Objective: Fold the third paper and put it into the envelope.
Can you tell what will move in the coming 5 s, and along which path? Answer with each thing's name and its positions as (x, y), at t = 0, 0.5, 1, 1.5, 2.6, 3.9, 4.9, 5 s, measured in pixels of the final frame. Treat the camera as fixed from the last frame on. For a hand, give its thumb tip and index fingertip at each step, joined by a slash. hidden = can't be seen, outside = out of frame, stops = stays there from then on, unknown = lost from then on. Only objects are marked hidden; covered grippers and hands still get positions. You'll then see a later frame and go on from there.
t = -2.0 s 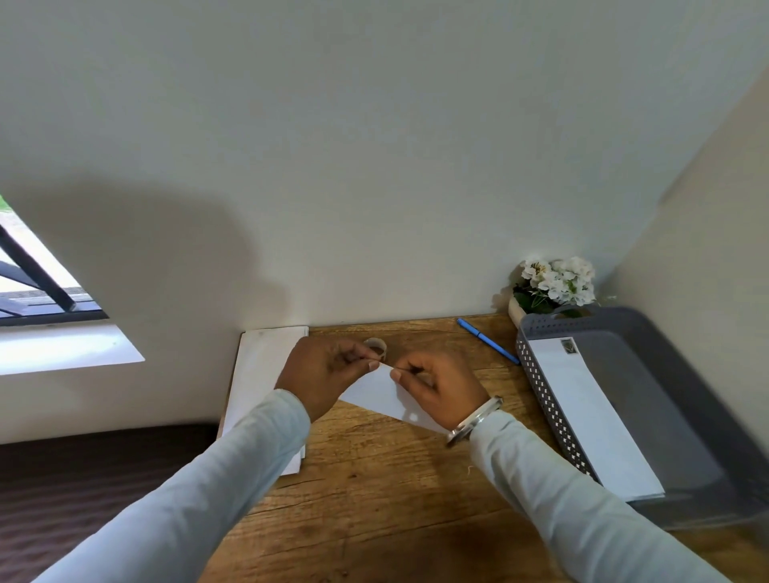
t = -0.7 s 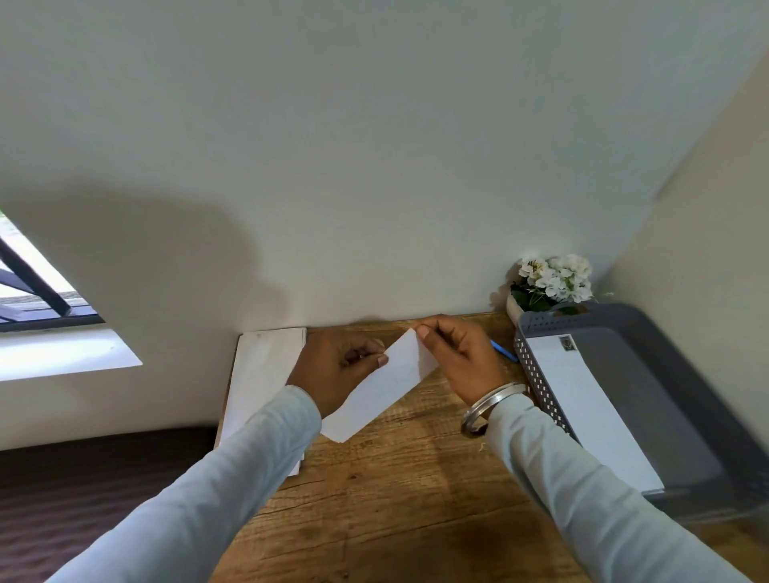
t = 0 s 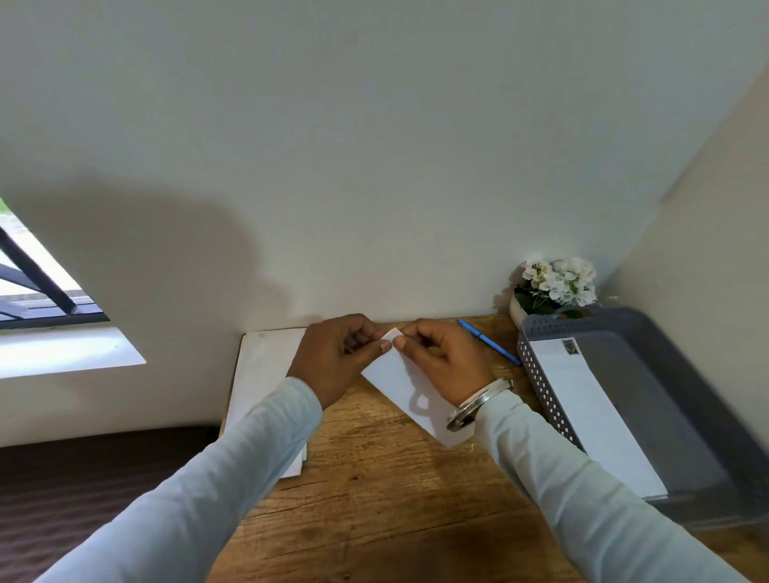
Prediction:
folded white paper: (413, 389) (403, 386) (393, 395) (377, 399) (397, 402) (388, 432) (351, 453) (350, 454)
left hand: (387, 341)/(381, 345) (375, 341)/(373, 343) (388, 365)/(391, 343) (360, 371)/(359, 371) (366, 371)/(373, 367) (345, 375)/(346, 371) (300, 403)/(301, 395) (300, 395)/(304, 390)
right hand: (398, 337)/(397, 343) (393, 348)/(392, 352) (396, 367)/(394, 370) (430, 380)/(426, 385) (406, 384)/(404, 385) (385, 399)/(383, 404) (352, 422)/(348, 422) (351, 422)/(347, 423)

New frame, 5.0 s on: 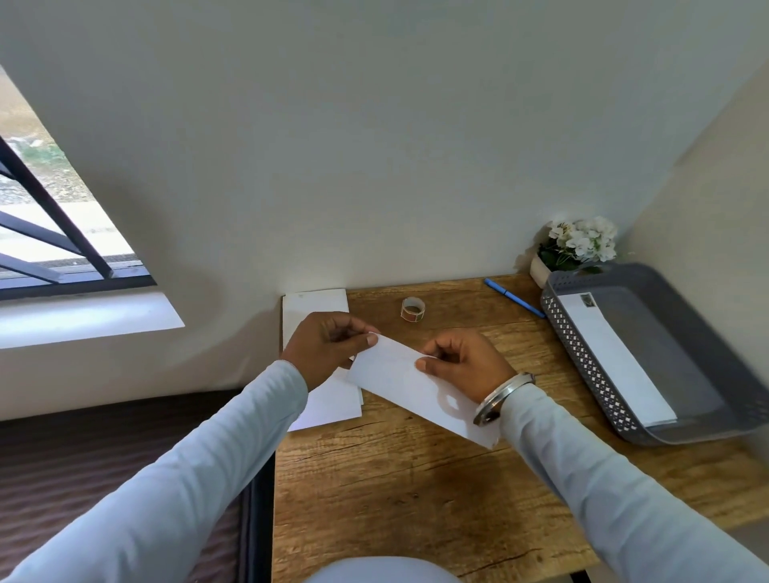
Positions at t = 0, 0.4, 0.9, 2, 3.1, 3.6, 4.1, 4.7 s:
folded white paper: (423, 389) (424, 380) (424, 387) (465, 383) (469, 376) (458, 381) stops
white envelope: (312, 305) (312, 305) (312, 305) (338, 342) (342, 344) (339, 344) (345, 343) (354, 337)
left hand: (372, 340)/(375, 336) (359, 332)/(356, 331) (335, 430)/(337, 386) (371, 382)/(377, 362) (403, 353)/(401, 349) (404, 364)/(400, 341) (404, 365)/(405, 338) (404, 363)/(406, 343)
right hand: (419, 363)/(418, 363) (421, 356)/(420, 356) (424, 363)/(421, 361) (466, 360)/(465, 358) (466, 345)/(461, 332) (456, 353)/(449, 342) (447, 359)/(440, 349) (458, 361)/(450, 352)

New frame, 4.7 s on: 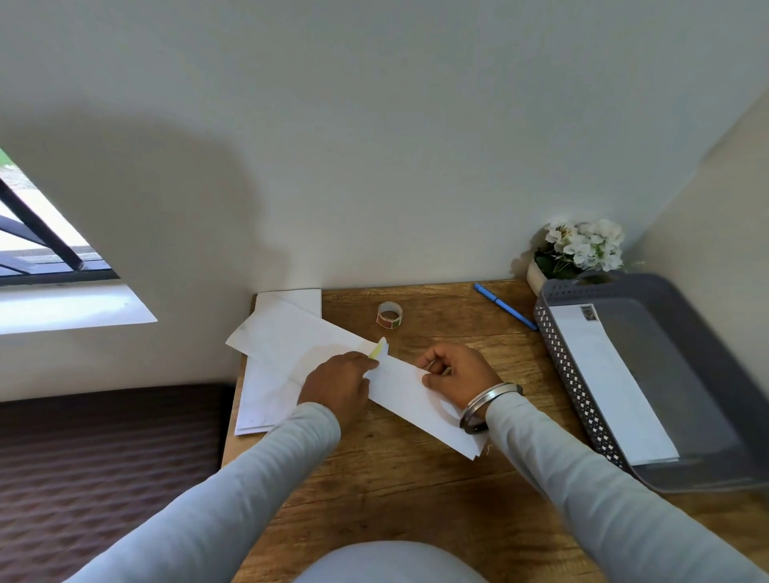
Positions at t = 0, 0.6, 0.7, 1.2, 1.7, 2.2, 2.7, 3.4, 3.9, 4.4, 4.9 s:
folded white paper: (421, 399) (419, 398) (419, 398) (422, 395) (404, 383) (417, 385) (412, 371) hidden hidden hidden hidden
white envelope: (305, 347) (310, 347) (311, 347) (314, 347) (328, 344) (342, 346) (335, 349) (347, 347) (359, 347) (364, 349) (396, 325)
left hand: (368, 375)/(374, 353) (368, 383)/(378, 355) (368, 380)/(377, 354) (367, 377)/(378, 353) (373, 370)/(385, 345) (396, 378)/(406, 348) (385, 373)/(393, 343) (401, 377)/(412, 343) (426, 367)/(435, 329) (435, 378)/(436, 315) (399, 301)/(404, 255)
right hand: (426, 378)/(418, 367) (429, 375)/(418, 366) (429, 375)/(418, 366) (435, 373)/(421, 364) (419, 369)/(419, 352) (421, 369)/(429, 350) (419, 367)/(427, 350) (411, 366)/(416, 358) (418, 357)/(414, 354) (419, 354)/(418, 339) (427, 311)/(421, 307)

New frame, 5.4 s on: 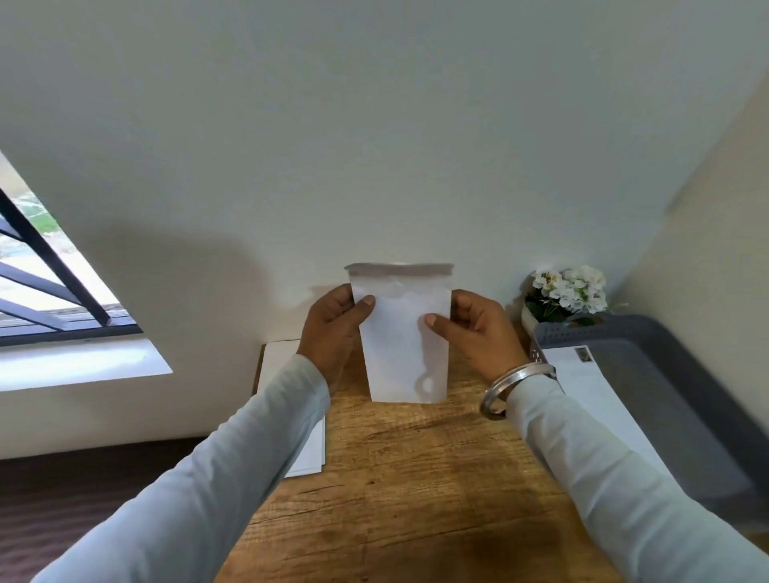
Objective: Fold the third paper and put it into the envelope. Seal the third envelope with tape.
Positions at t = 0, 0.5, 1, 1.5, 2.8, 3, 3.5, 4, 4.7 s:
white envelope: (404, 334) (402, 357) (410, 364) (409, 367) (462, 464) (461, 479) stops
left hand: (372, 301)/(380, 291) (380, 329)/(375, 302) (385, 330)/(382, 308) (374, 308)/(364, 309) (384, 420)/(373, 431) (384, 431)/(375, 439) (372, 455)/(386, 432) (368, 520)/(380, 468) (370, 512)/(377, 464)
right hand: (429, 319)/(428, 310) (433, 332)/(429, 318) (431, 326)/(431, 314) (450, 310)/(458, 301) (441, 400)/(437, 389) (440, 413)/(436, 402) (434, 421)/(416, 397) (411, 448)/(391, 415) (413, 444)/(393, 411)

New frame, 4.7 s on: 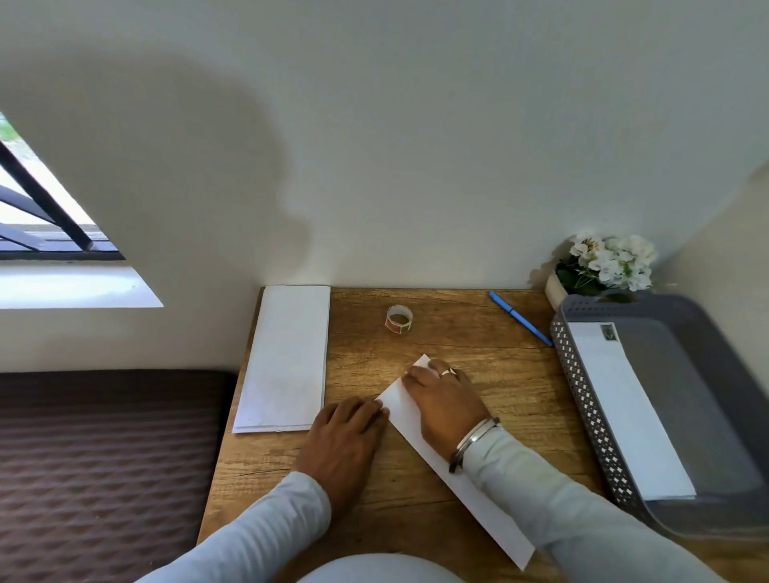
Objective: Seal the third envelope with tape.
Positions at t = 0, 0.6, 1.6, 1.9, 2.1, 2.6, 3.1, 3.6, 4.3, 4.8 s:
left hand: (367, 471)/(377, 425) (365, 472)/(376, 425) (374, 452)/(380, 417) (371, 452)/(379, 417) (371, 451)/(379, 416) (370, 456)/(378, 419) (401, 420)/(403, 384) (380, 446)/(380, 423) (375, 459)/(378, 427) (404, 429)/(398, 391)
right hand: (417, 409)/(399, 373) (425, 419)/(397, 382) (414, 426)/(391, 389) (418, 405)/(401, 376) (416, 413)/(392, 383) (432, 392)/(408, 361) (443, 402)/(422, 373) (424, 411)/(415, 379) (427, 398)/(408, 365) (432, 389)/(414, 354)

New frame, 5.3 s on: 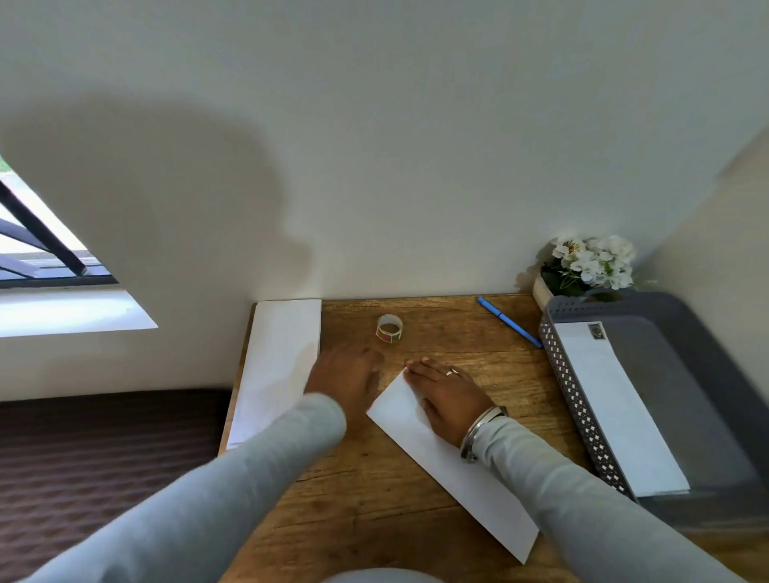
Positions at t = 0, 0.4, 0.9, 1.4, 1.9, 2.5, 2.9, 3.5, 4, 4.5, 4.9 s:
small tape roll: (389, 328) (390, 328) (381, 353) (383, 359) (388, 361) (381, 365) (387, 362) (392, 354) (388, 355) (382, 325) (380, 319)
small piece of tape: hidden hidden hidden hidden hidden hidden hidden (407, 362) (420, 333) (431, 339) (426, 344)
left hand: (379, 369)/(383, 357) (369, 337)/(382, 315) (368, 358)/(373, 356) (378, 360)/(378, 360) (389, 370)/(386, 363) (389, 371)/(379, 371) (393, 367)/(386, 367) (394, 362)/(388, 360) (385, 361)/(381, 360) (379, 328)/(382, 332) (380, 326)/(381, 317)
right hand: (422, 395)/(404, 363) (423, 396)/(405, 365) (420, 393)/(404, 362) (390, 361)/(391, 350) (401, 361)/(402, 356) (392, 370)/(390, 365) (398, 370)/(398, 366) (401, 368)/(405, 357) (424, 343)/(424, 342) (438, 351)/(438, 346) (434, 357)/(433, 349)

